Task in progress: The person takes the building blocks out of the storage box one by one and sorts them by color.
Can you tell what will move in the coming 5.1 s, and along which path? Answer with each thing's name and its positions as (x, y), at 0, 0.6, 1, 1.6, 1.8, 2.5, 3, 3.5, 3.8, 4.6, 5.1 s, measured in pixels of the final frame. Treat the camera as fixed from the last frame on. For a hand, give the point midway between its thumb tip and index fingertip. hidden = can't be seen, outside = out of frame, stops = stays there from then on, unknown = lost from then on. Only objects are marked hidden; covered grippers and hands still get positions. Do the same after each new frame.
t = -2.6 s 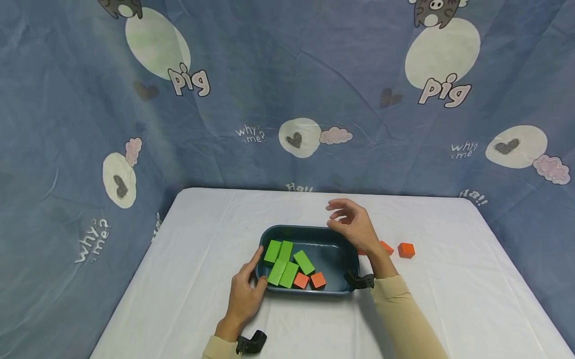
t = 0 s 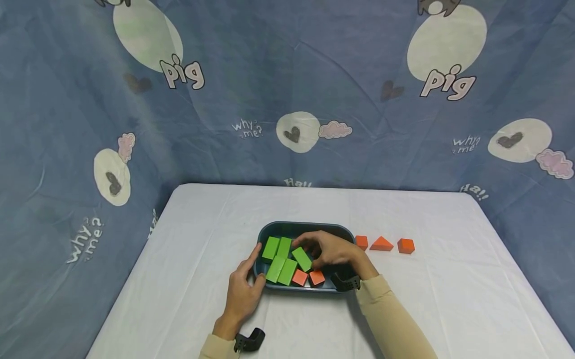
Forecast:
green rectangular block: (302, 258) (303, 252) (304, 253) (303, 249) (303, 246) (319, 234) (339, 236) (354, 240) (362, 246) (372, 259) (371, 273)
right hand: (293, 255) (295, 252) (295, 252) (295, 247) (295, 244) (310, 233) (329, 235) (344, 242) (352, 246) (362, 258) (361, 272)

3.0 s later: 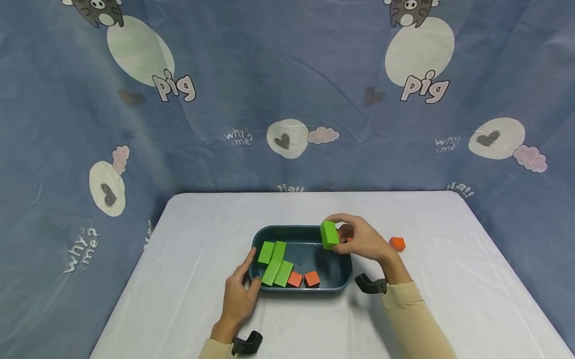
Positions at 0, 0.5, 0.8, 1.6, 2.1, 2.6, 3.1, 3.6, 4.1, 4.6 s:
green rectangular block: (330, 235) (345, 240) (353, 244) (363, 257) (363, 271) (362, 277) (362, 279) (357, 280) stops
right hand: (320, 236) (335, 241) (342, 245) (353, 256) (353, 271) (352, 277) (352, 280) (353, 276) (361, 267) (361, 252)

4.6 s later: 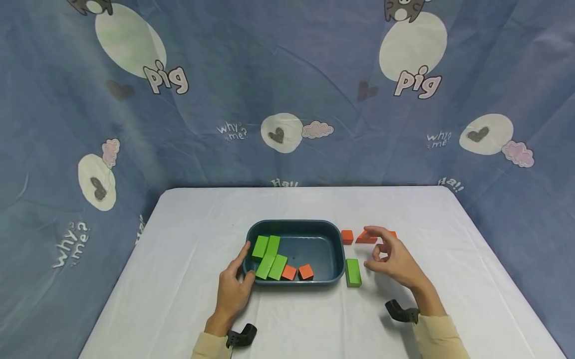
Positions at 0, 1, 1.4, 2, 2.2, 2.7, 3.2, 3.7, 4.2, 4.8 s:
right hand: (354, 246) (327, 225) (312, 221) (295, 216) (290, 216) (276, 217) (268, 216) (264, 217) (255, 224) (248, 228)

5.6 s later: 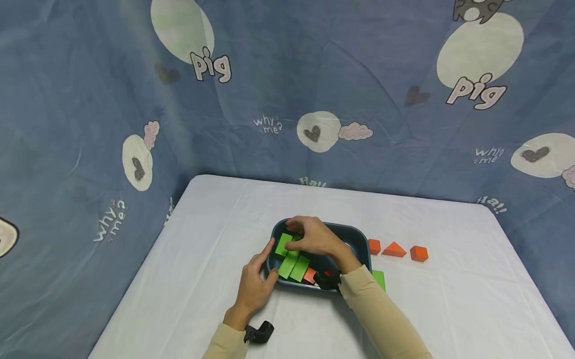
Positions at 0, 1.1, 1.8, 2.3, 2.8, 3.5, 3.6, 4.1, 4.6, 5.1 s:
green rectangular block: (283, 245) (284, 245) (285, 245) (285, 245) (284, 239) (296, 231) (303, 226) (333, 223) (355, 228) (371, 235)
right hand: (277, 235) (274, 244) (275, 244) (274, 245) (273, 237) (288, 229) (293, 226) (322, 223) (343, 228) (359, 235)

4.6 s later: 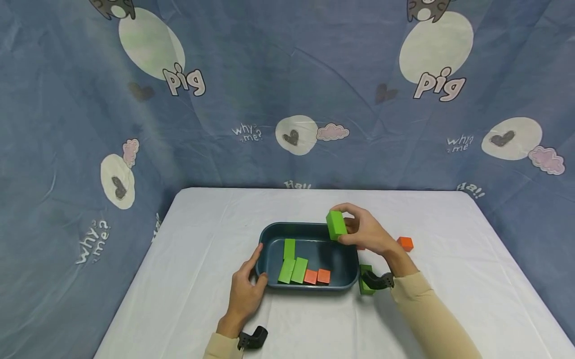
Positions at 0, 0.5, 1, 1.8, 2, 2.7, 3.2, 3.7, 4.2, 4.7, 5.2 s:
green rectangular block: (337, 225) (353, 231) (368, 237) (389, 253) (392, 259) (391, 274) (387, 278) stops
right hand: (325, 226) (341, 232) (356, 239) (376, 252) (380, 257) (378, 275) (374, 278) (375, 277) (376, 269) (377, 250) (363, 242)

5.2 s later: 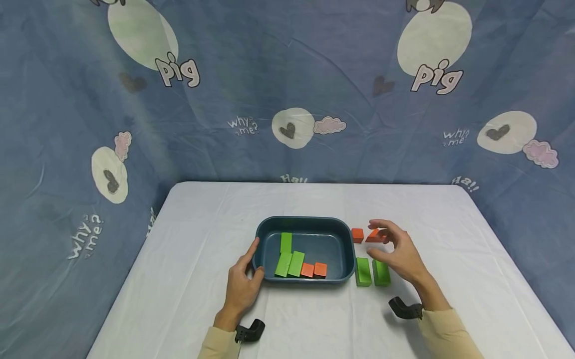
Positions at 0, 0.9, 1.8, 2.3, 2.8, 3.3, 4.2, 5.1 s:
right hand: (359, 236) (325, 227) (292, 214) (282, 217) (275, 228) (270, 246) (272, 259) (275, 259)

